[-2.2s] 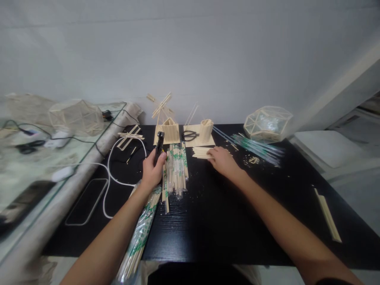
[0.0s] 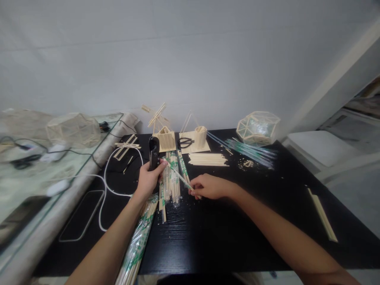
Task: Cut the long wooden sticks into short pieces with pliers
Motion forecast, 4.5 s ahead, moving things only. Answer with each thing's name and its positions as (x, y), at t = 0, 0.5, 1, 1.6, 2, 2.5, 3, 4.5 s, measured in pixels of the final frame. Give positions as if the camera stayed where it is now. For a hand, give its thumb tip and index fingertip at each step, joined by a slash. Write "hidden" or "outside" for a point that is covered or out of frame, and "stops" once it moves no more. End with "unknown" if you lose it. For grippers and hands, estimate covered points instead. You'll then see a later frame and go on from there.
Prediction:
black cutting pliers: (154, 153) (160, 155) (165, 158) (161, 159) (163, 159) (165, 161) (157, 158) (163, 159)
long wooden stick: (180, 176) (192, 183) (192, 184) (193, 187) (193, 188) (194, 187) (195, 184) (193, 178)
long wooden stick: (180, 176) (192, 183) (192, 184) (194, 187) (193, 187) (195, 186) stops
left hand: (167, 162)/(164, 163) (173, 165)/(168, 167) (177, 167)/(173, 171) (176, 166)/(171, 171) (177, 167)/(173, 172) (178, 168)/(174, 173) (170, 164)/(169, 169) (174, 165)/(172, 169)
right hand: (192, 194)/(192, 198) (184, 179)/(187, 184) (183, 178)/(185, 183) (182, 179)/(184, 185) (181, 179)/(184, 184) (180, 178)/(184, 183) (183, 180)/(186, 184) (185, 181)/(186, 182)

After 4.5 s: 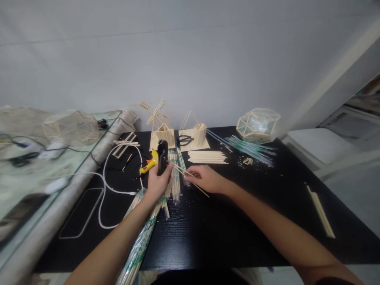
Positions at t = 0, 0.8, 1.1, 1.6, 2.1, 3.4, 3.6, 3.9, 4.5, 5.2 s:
black cutting pliers: (162, 157) (176, 156) (175, 156) (178, 160) (182, 163) stops
long wooden stick: (192, 176) (208, 175) (210, 167) (205, 165) (208, 169) (209, 171) (208, 172) (209, 174) stops
long wooden stick: (192, 182) (210, 188) stops
left hand: (173, 163)/(172, 167) (173, 164)/(174, 166) (172, 163)/(172, 166) (175, 166)/(174, 168) (179, 169)/(176, 170) (181, 170)/(178, 173) (181, 170)/(178, 174) (181, 170)/(175, 176) (180, 170)/(174, 176) (180, 171)/(176, 173)
right hand: (185, 179)/(185, 179) (206, 179)/(206, 180) (197, 162)/(194, 165) (195, 161)/(188, 160) (191, 162)/(191, 161) (189, 164)/(191, 162) (190, 164)/(191, 163) (189, 164)/(191, 163) (188, 165)/(192, 164) (189, 166)/(193, 167)

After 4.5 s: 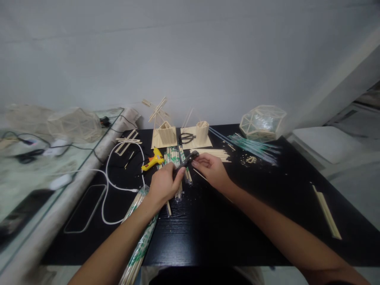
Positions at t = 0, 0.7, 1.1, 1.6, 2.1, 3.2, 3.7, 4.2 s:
long wooden stick: (211, 172) (211, 174) (211, 176) (212, 182) (210, 180) (209, 177) (215, 169) (221, 162)
right hand: (190, 163)/(194, 162) (191, 164)/(195, 165) (192, 166)/(195, 166) (192, 167)/(196, 169) (192, 164)/(195, 167) (192, 161)/(192, 166) (195, 161)/(192, 156) (205, 153)/(203, 154)

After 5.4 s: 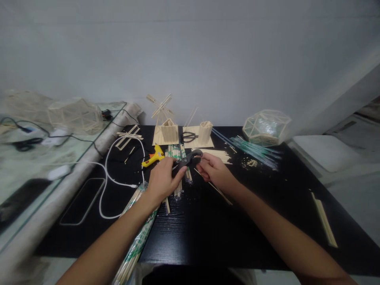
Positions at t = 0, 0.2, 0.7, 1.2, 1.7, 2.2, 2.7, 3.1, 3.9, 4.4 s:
black cutting pliers: (187, 161) (188, 162) (188, 162) (188, 162) (184, 157) (173, 151) (169, 151) (177, 157) (178, 158) (181, 161)
long wooden stick: (214, 174) (214, 177) (215, 183) (218, 188) (214, 184) (193, 161) (197, 166) (201, 175) hidden hidden
left hand: (184, 166)/(178, 163) (185, 167)/(177, 164) (185, 168)/(177, 167) (187, 168)/(178, 170) (182, 161)/(176, 176) (180, 159)/(176, 171) (180, 160)/(176, 164) (185, 165)/(181, 170) (181, 165)/(179, 169) (182, 167)/(180, 170)
right hand: (196, 159)/(200, 166) (196, 159)/(202, 167) (197, 161)/(202, 166) (197, 160)/(201, 166) (195, 161)/(194, 163) (209, 144)/(215, 147) (207, 158)/(206, 163) (193, 173)/(191, 174) (210, 177)/(205, 178) (212, 162)/(211, 164)

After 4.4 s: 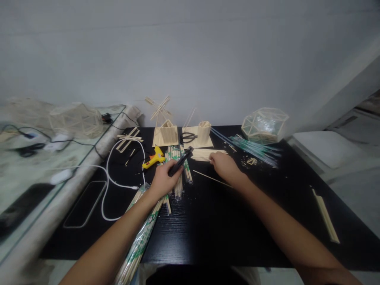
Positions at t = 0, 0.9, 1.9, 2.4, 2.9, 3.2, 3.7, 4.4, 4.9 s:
black cutting pliers: (180, 162) (179, 156) (191, 154) (187, 149) (187, 147) (188, 146) (192, 151) (179, 149) (187, 157)
long wooden stick: hidden (209, 165) (199, 167) (197, 166) (198, 166) (198, 166) (200, 166) (198, 167) (198, 168)
trimmed wooden stick: (208, 160) (210, 164) (199, 167) (197, 166) (198, 166) (198, 166) (200, 166) (198, 167) (198, 168)
left hand: (181, 167)/(179, 171) (183, 163)/(182, 162) (199, 161)/(195, 163) (198, 158)/(196, 156) (199, 158)/(195, 155) (199, 158)/(195, 157) (202, 159)/(197, 161) (180, 157)/(177, 151) (183, 163)/(182, 150)
right hand: (212, 162)/(210, 163) (203, 153)/(202, 150) (194, 171)/(196, 172) (193, 174)/(198, 175) (193, 174)/(198, 175) (193, 174)/(198, 176) (196, 166)/(195, 162) (194, 163)/(193, 167) (193, 166)/(196, 169)

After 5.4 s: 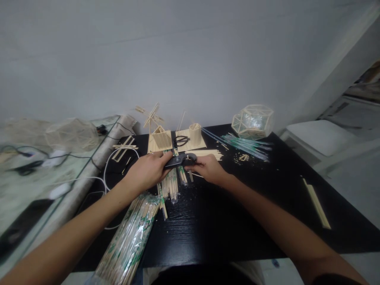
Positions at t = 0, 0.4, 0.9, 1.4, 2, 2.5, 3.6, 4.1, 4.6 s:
black cutting pliers: (179, 161) (178, 161) (153, 140) (178, 156) (181, 160) (181, 161) (180, 163) (179, 165) (181, 162)
long wooden stick: (190, 170) (190, 171) (225, 176) (225, 174) (207, 169) (212, 171) (204, 170) (203, 179) (207, 182)
trimmed wooden stick: (190, 170) (190, 171) (187, 144) (220, 168) hidden hidden hidden hidden hidden
left hand: (170, 166)/(170, 160) (161, 165)/(167, 160) (160, 146)/(159, 153) (176, 162)/(177, 172) (176, 167)/(173, 173) (176, 167)/(172, 176) (173, 169)/(172, 173) (173, 171)/(172, 174) (175, 168)/(169, 181)
right hand: (185, 167)/(189, 171) (184, 167)/(188, 170) (207, 168)/(210, 168) (209, 161)/(211, 163) (188, 160)/(189, 161) (188, 159)/(190, 163) (187, 162)/(189, 166) (188, 166)/(189, 172) (188, 164)/(189, 167)

